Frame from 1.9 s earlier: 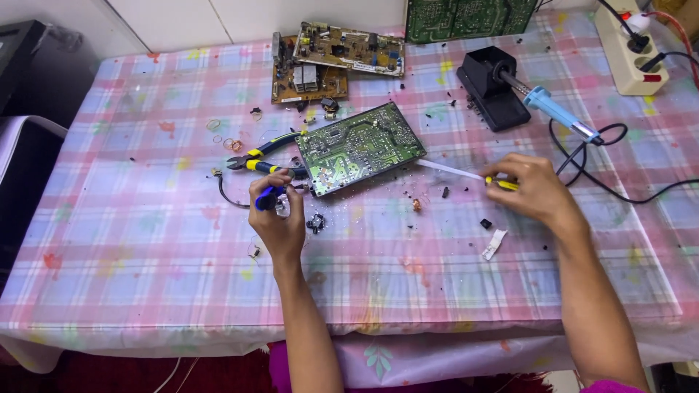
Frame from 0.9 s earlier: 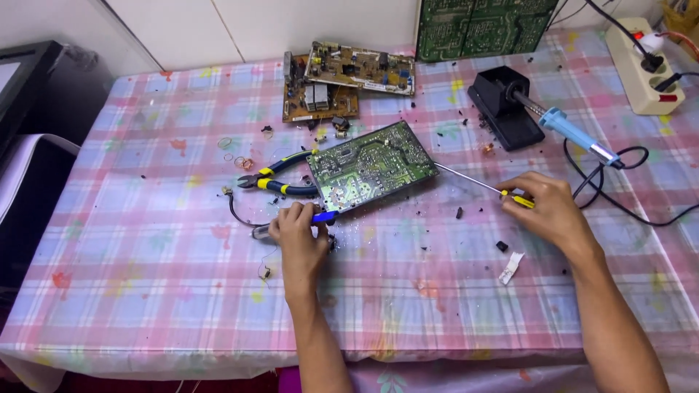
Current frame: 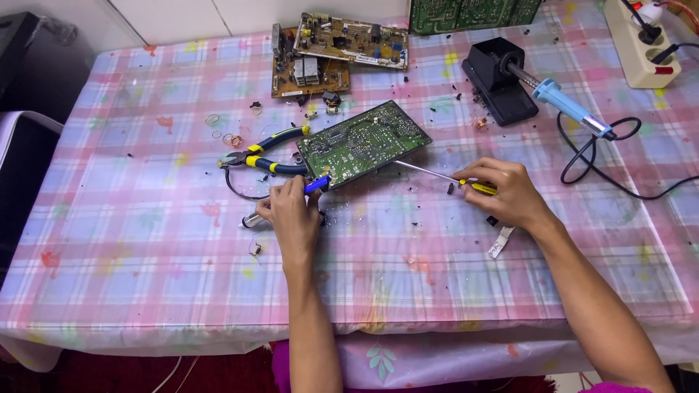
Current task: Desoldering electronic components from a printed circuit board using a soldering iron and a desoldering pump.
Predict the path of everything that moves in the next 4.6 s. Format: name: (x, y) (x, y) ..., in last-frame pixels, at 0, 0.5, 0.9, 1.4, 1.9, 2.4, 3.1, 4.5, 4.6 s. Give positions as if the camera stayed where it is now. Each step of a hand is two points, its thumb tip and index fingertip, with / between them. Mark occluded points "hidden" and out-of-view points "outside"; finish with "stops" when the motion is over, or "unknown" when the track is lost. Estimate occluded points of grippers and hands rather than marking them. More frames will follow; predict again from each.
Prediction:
left hand: (316, 195)/(309, 191) (305, 176)/(302, 187) (301, 172)/(293, 185) (304, 172)/(293, 194) (308, 172)/(294, 186) (309, 173)/(293, 185) (320, 173)/(305, 177) (304, 187)/(306, 190) (302, 187)/(306, 190)
right hand: (460, 187)/(454, 179) (465, 186)/(457, 178) (475, 180)/(466, 173) (468, 189)/(461, 175) (455, 181)/(449, 173) (456, 182)/(445, 183) (458, 183)/(453, 174) (458, 195)/(456, 194) (463, 191)/(461, 186)

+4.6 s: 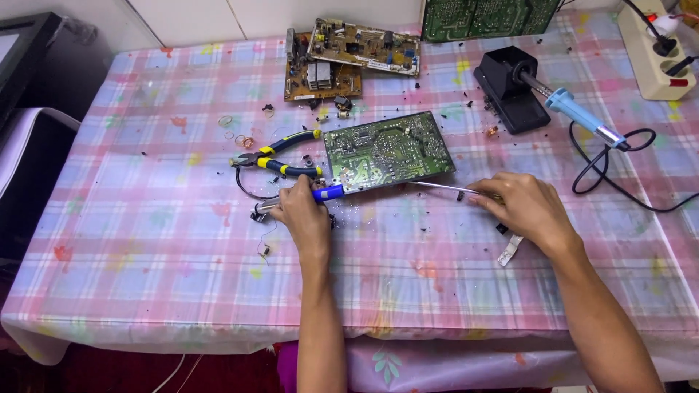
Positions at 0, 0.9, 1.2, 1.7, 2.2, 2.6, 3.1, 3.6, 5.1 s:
yellow-handled screwdriver: (467, 191) (469, 193) (478, 191) (492, 185) (497, 181) stops
blue and silver desoldering pump: (301, 200) (318, 204) (321, 202) (297, 189) (300, 180) (344, 179) (320, 177) (304, 181) (289, 174)
light blue soldering iron: (569, 106) (569, 106) (569, 106) (569, 106) (569, 106) (577, 102) (564, 104) (485, 146) (426, 124)
left hand: (313, 189)/(316, 193) (350, 215)/(339, 202) (343, 211)/(340, 201) (295, 195)/(284, 193) (313, 184)/(293, 170) (356, 184)/(343, 173) (335, 182)/(323, 166) (317, 181)/(304, 172) (289, 172)/(276, 156)
right hand: (474, 199)/(472, 194) (473, 197)/(472, 205) (485, 190)/(476, 198) (482, 182)/(503, 183) (509, 175)/(513, 165) (558, 117)/(592, 100) (578, 101)/(587, 102) (492, 134)/(496, 141) (415, 128)/(427, 125)

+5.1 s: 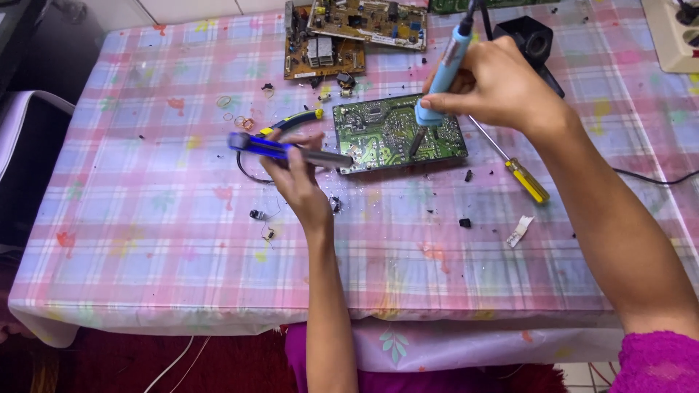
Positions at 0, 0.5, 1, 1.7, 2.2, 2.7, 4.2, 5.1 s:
blue and silver desoldering pump: (291, 153) (311, 148) (300, 164) (302, 169) (302, 149) (358, 137) (359, 138) (343, 137)
light blue soldering iron: (436, 95) (430, 96) (421, 100) (445, 102) (440, 103) (496, 108) (510, 122) (443, 107)
left hand: (290, 151)/(277, 134) (267, 149)/(316, 150) (267, 154)/(300, 150) (267, 160)/(287, 151) (323, 140)/(300, 129) (377, 140)/(361, 125) (375, 142)/(365, 131) (361, 138)/(348, 128)
right hand: (423, 102)/(435, 98) (417, 111)/(421, 100) (413, 111)/(417, 102) (443, 109)/(439, 96) (436, 110)/(434, 98) (490, 100)/(491, 99) (510, 110)/(510, 114) (429, 114)/(435, 109)

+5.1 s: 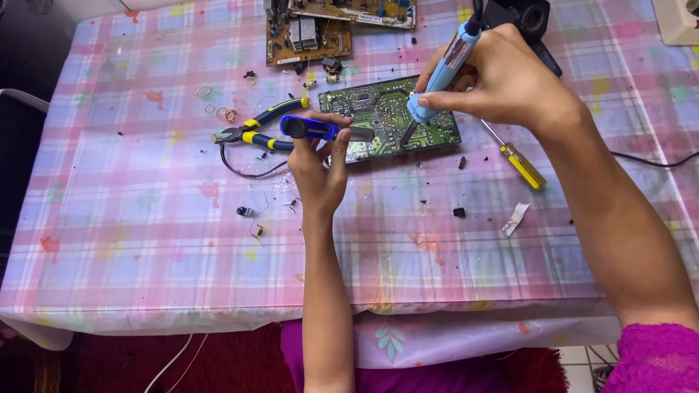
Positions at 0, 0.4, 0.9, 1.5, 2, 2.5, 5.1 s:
blue and silver desoldering pump: (325, 130) (318, 129) (304, 130) (297, 130) (304, 130) (316, 129) (365, 154)
light blue soldering iron: (430, 94) (425, 88) (422, 92) (402, 89) (475, 94) (646, 22) (580, 54)
left hand: (345, 130)/(331, 120) (338, 126)/(323, 120) (323, 126)/(311, 120) (316, 126)/(303, 119) (324, 128)/(309, 119) (335, 127)/(318, 116) (397, 157)/(379, 148)
right hand: (417, 101)/(423, 96) (412, 95)/(418, 84) (415, 107)/(417, 95) (390, 108)/(396, 94) (468, 93)/(471, 83) (652, 7)/(654, 7) unknown

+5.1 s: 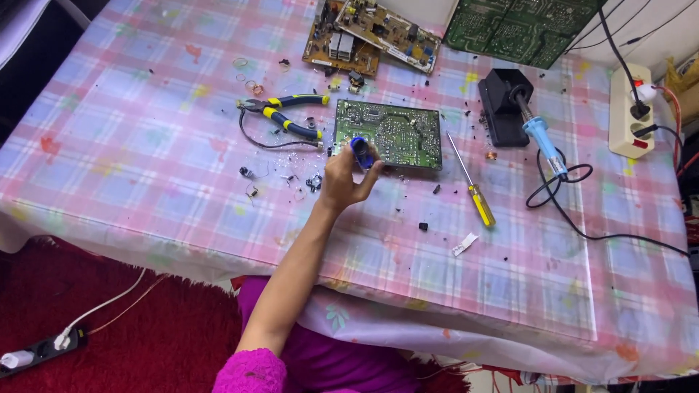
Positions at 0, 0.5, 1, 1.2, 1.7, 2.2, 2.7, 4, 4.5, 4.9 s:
green rectangular circuit board: (388, 135) (384, 133) (387, 135) (384, 135) (386, 129) (388, 129) (389, 128) (397, 124) stops
blue and silver desoldering pump: (363, 154) (386, 163) (338, 132) (344, 129) (309, 120) (302, 118) stops
left hand: (386, 164)/(374, 152) (396, 171)/(392, 153) (359, 142)/(349, 129) (349, 134)/(347, 121) (328, 121)/(319, 115) (318, 116)/(307, 109) (316, 116)/(304, 109) stops

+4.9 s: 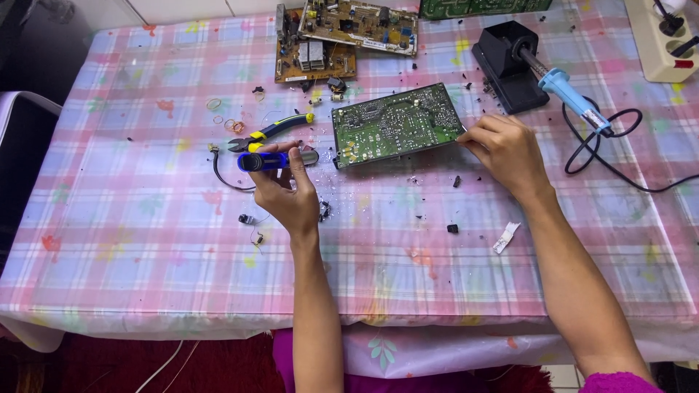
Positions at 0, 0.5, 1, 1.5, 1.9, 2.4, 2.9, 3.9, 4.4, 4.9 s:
yellow-handled screwdriver: (469, 132) (469, 132) (509, 173) (502, 172) stops
blue and silver desoldering pump: (277, 160) (287, 157) (335, 157) (321, 157) (318, 156) (322, 157) (322, 157) (318, 156) (318, 155) (293, 165)
light blue soldering iron: (561, 87) (561, 87) (561, 87) (561, 87) (572, 86) (502, 127) (489, 133) (426, 88) (426, 96) (423, 98)
left hand: (293, 150)/(276, 147) (305, 148)/(286, 143) (352, 157)/(350, 150) (340, 156)/(329, 149) (336, 156)/(326, 147) (341, 156)/(332, 149) (341, 154)/(328, 147) (337, 157)/(331, 149) (335, 156)/(327, 148) (302, 163)/(294, 156)
right hand: (460, 140)/(463, 143) (464, 160)/(466, 158) (514, 167)/(524, 169) (551, 131)/(557, 130) (572, 81)/(581, 76) (507, 114)/(511, 120) (491, 119)/(494, 124) (421, 83)/(427, 91) (413, 104)/(424, 96) (416, 106)/(416, 95)

